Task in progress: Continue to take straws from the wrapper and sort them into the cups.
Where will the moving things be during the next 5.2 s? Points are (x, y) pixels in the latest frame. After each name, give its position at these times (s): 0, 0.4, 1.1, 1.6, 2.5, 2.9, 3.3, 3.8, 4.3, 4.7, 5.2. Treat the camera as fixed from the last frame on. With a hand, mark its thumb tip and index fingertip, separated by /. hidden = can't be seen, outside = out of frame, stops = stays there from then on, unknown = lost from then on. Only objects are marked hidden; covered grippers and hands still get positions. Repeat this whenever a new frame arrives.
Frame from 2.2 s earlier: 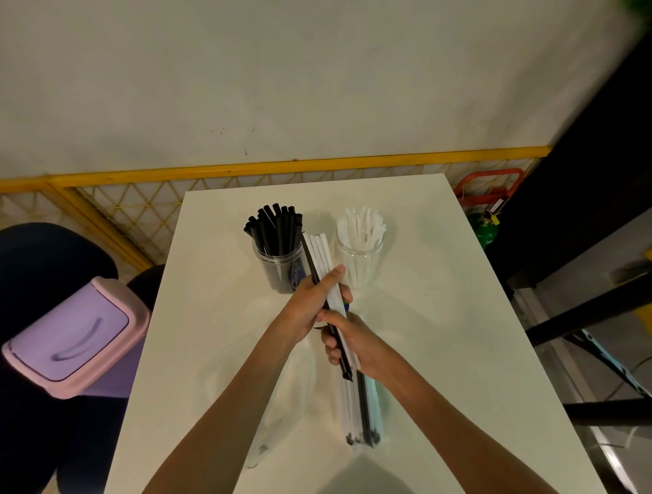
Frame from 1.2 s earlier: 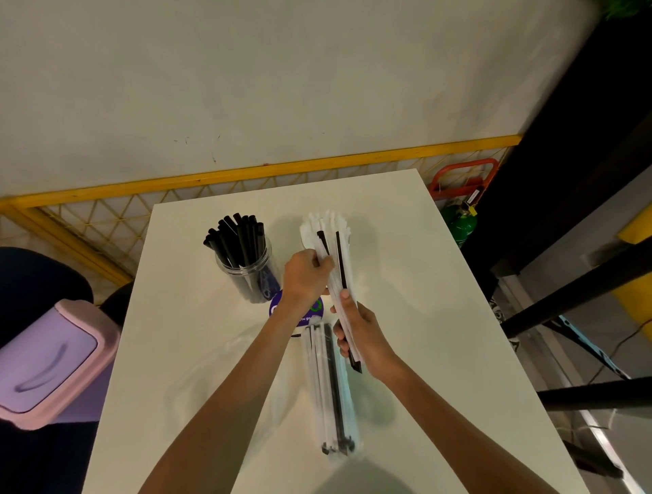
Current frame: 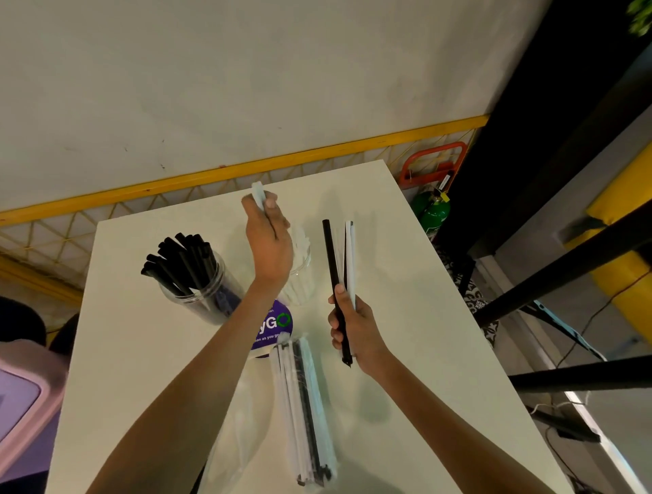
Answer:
bunch of black and white straws: (341, 288) (336, 291) (299, 302) (253, 318) (257, 316) (282, 311) (310, 312) (337, 307) (330, 302) (318, 301) (316, 299)
left hand: (265, 199)/(271, 200) (290, 233)/(292, 216) (275, 250)/(260, 234) (120, 218)/(89, 201) (176, 265)/(165, 239) (256, 270)/(266, 273) (282, 259)/(285, 259) (248, 195)/(217, 149) (278, 255)/(283, 241) (307, 255)/(299, 256) (287, 253)/(289, 252)
right hand: (336, 284)/(329, 306) (331, 284)/(323, 307) (293, 299)/(285, 322) (238, 315)/(230, 332) (245, 311)/(240, 335) (270, 301)/(253, 323) (299, 308)/(280, 330) (323, 301)/(314, 320) (339, 285)/(317, 318) (316, 290)/(309, 320) (312, 293)/(306, 316)

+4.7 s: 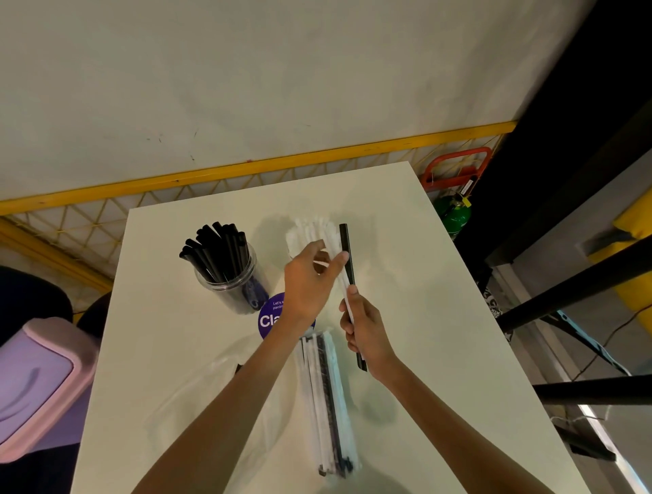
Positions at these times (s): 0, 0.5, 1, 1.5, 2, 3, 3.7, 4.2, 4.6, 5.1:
bunch of black and white straws: (350, 295) (349, 293) (358, 293) (359, 291) (362, 292) (316, 292) (182, 234) hidden hidden hidden
left hand: (342, 249)/(333, 250) (322, 246)/(324, 246) (289, 176)/(251, 129) (319, 243)/(322, 226) (341, 257)/(333, 236) (310, 238)/(291, 204) (165, 207)/(137, 168) (212, 262)/(219, 242) (198, 298)/(202, 276) (228, 418)/(227, 394)
right hand: (350, 285)/(341, 313) (345, 287)/(338, 309) (355, 285)/(338, 299) (357, 281)/(338, 296) (362, 281)/(340, 296) (315, 284)/(293, 302) (253, 298)/(238, 318) (259, 305)/(246, 321) (250, 327)/(246, 331) (242, 362)/(250, 349)

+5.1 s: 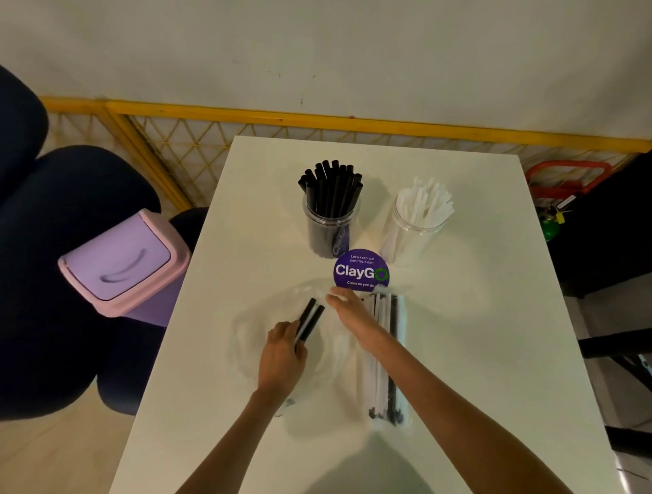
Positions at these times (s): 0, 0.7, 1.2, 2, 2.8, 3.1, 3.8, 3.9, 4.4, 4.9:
clear plastic wrapper: (290, 344) (287, 346) (297, 354) (309, 339) (320, 354) stops
bunch of black and white straws: (291, 346) (281, 350) (286, 353) (267, 334) (299, 319) (322, 318) (414, 310) (421, 311) (431, 306) (467, 290)
left hand: (298, 340)/(300, 319) (291, 336)/(289, 321) (301, 340)/(299, 337) (278, 304)/(280, 309) (307, 286)/(311, 292) (331, 275)/(340, 287) (431, 267)/(429, 278) (433, 265)/(421, 267) (413, 256)/(419, 269) (411, 230)/(427, 242)
right hand: (326, 294)/(330, 287) (332, 289)/(326, 299) (321, 319)/(318, 320) (348, 285)/(345, 277) (355, 289)/(342, 293) (348, 279)/(331, 298) (393, 291)/(393, 312) (398, 295)/(397, 310) (408, 296)/(412, 312) (456, 273)/(438, 287)

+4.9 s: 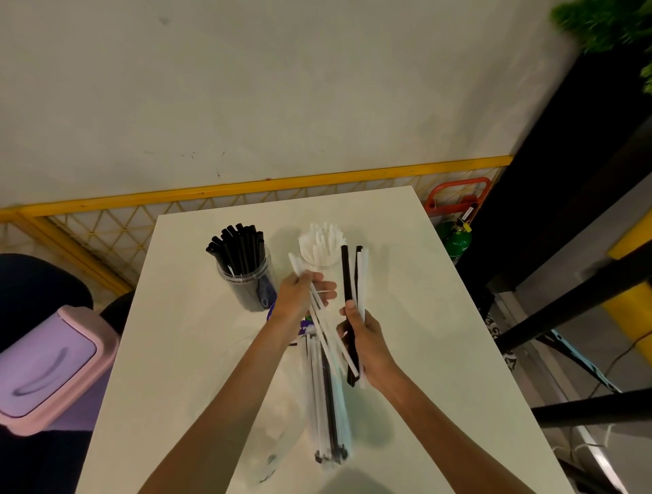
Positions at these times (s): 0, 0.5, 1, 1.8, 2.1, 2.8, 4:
bunch of black and white straws: (354, 314) (372, 300) (371, 296) (369, 294) (343, 288) (283, 304) (290, 304)
left hand: (306, 272)/(322, 279) (278, 169)/(290, 170) (321, 217)/(323, 213) (347, 244)/(337, 223) (320, 235)/(320, 226) (257, 259)/(257, 255) (191, 186)/(165, 145)
right hand: (347, 300)/(336, 317) (355, 289)/(363, 308) (352, 288)/(359, 303) (362, 279)/(353, 297) (338, 274)/(322, 290) (276, 290)/(261, 315) (280, 295)/(269, 315)

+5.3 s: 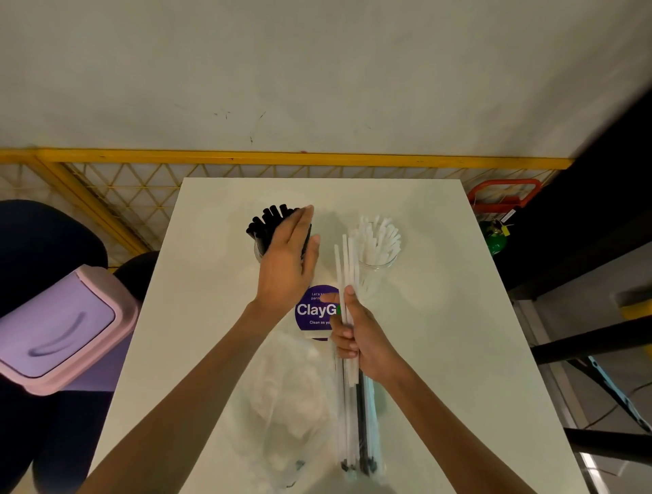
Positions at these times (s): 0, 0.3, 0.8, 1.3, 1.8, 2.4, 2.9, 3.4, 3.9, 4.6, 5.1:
bunch of black and white straws: (349, 306) (370, 303) (411, 309) (429, 304) (426, 276) (392, 245) (366, 175) (387, 206) hidden hidden hidden
left hand: (315, 233)/(308, 208) (368, 263)/(365, 259) (358, 202)/(346, 186) (399, 178)/(394, 140) (387, 243)/(385, 236) (382, 217)/(388, 208) (352, 147)/(335, 128) (389, 197)/(392, 165) (386, 225)/(389, 217) (384, 233)/(363, 211) (372, 221)/(359, 197)
right hand: (344, 287)/(327, 310) (368, 288)/(343, 307) (402, 299)/(372, 306) (425, 297)/(414, 307) (424, 273)/(409, 277) (394, 257)/(379, 259) (363, 274)/(414, 230) (350, 257)/(392, 218) (351, 261)/(388, 219) (361, 257)/(385, 224) (383, 260)/(407, 226)

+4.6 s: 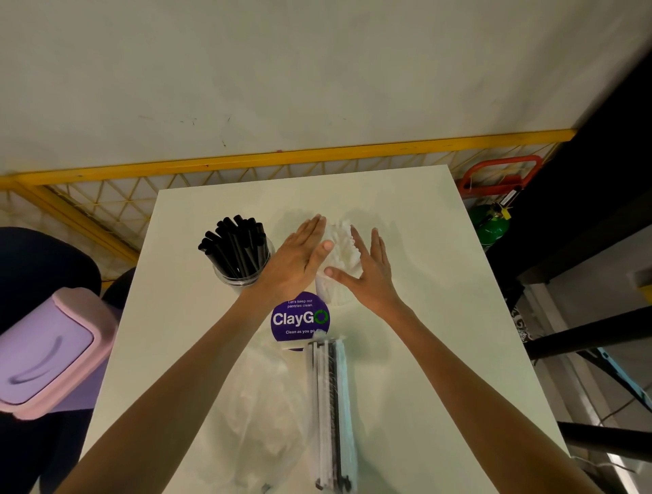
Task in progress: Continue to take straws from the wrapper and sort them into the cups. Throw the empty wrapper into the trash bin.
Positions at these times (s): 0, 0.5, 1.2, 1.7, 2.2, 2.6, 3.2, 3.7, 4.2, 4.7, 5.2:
clear plastic wrapper: (258, 418) (258, 418) (258, 418) (261, 434) (237, 381) (271, 402) (298, 413) (308, 413) (250, 414) (190, 387) (136, 349)
left hand: (331, 243)/(322, 216) (313, 233)/(308, 203) (194, 400)/(182, 388) (244, 431)/(238, 405) (190, 422)/(184, 404) (225, 456)/(253, 444) (278, 414)/(284, 430) (291, 447)/(300, 402) (230, 419)/(230, 404) (151, 405)/(163, 373) (113, 366)/(108, 337)
right hand: (321, 266)/(352, 225) (345, 267)/(372, 227) (296, 371)/(295, 362) (285, 371)/(242, 392) (294, 399)/(267, 397) (290, 365)/(263, 355) (324, 382)/(281, 369) (311, 379)/(278, 386) (216, 446)/(216, 413) (163, 394)/(156, 379) (103, 335)/(88, 345)

